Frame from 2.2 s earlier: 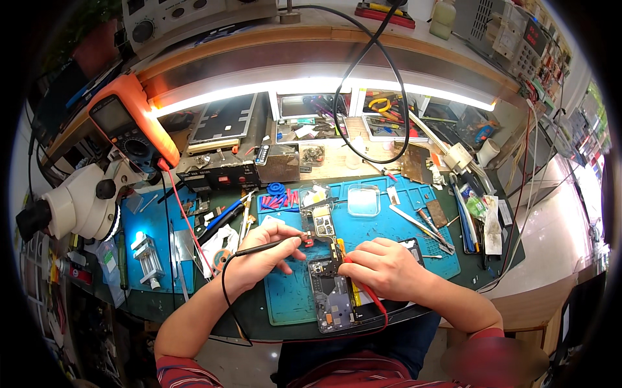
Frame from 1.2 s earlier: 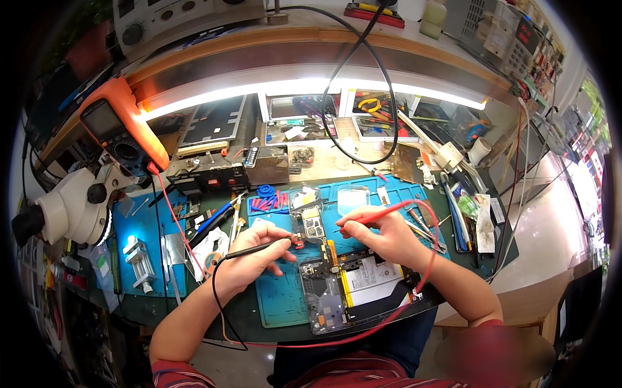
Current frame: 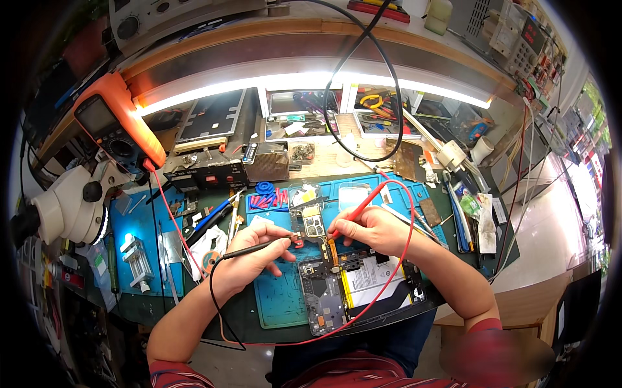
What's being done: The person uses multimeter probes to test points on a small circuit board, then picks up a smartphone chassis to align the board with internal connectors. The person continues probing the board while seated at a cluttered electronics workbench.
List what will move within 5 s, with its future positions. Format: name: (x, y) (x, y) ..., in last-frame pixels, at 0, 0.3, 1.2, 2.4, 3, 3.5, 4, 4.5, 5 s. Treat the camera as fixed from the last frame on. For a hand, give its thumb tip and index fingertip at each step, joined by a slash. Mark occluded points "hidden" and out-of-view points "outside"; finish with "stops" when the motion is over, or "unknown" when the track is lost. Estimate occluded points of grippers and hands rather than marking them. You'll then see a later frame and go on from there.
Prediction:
red multimeter probe: (357, 210) (357, 212) (357, 211) (359, 211) (360, 208) (366, 215) (366, 217) stops
right hand: (335, 224)/(330, 235) (335, 225)/(330, 235) (336, 226)/(333, 234) (336, 227)/(332, 234) (340, 219)/(333, 228) (342, 221)/(336, 215) (338, 223)/(332, 219) stops

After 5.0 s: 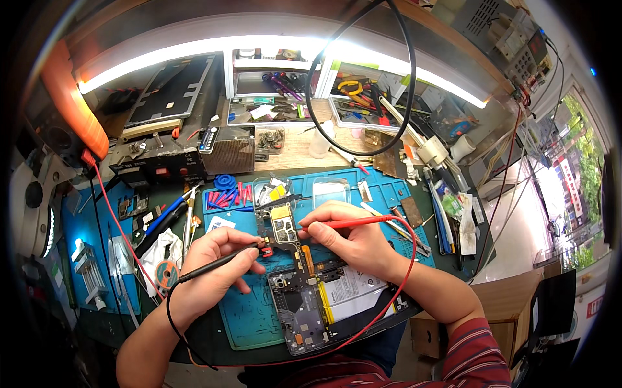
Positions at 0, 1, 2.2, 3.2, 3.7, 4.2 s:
black multimeter probe: (218, 262) (218, 262) (230, 255) (219, 261) stops

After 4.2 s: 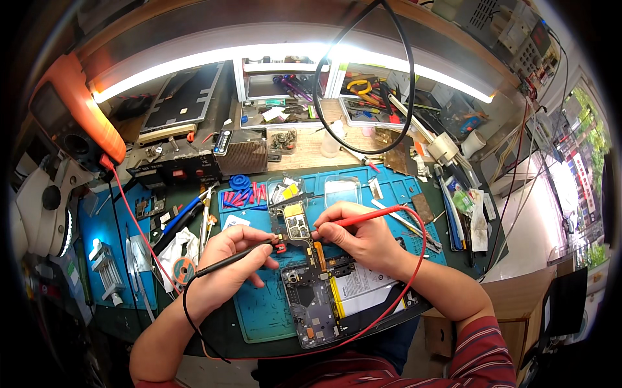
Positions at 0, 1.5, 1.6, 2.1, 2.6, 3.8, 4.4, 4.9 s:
right hand: (321, 230)/(318, 228) (322, 217)/(317, 220) (321, 218)/(316, 220) stops

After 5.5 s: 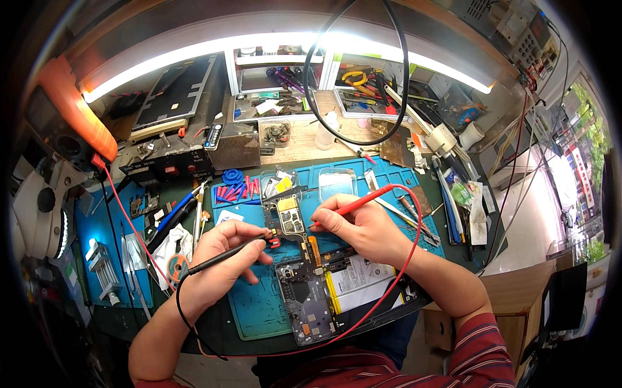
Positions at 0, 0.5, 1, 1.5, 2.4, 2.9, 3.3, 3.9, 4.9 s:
right hand: (319, 215)/(316, 221) (315, 229)/(318, 232) stops

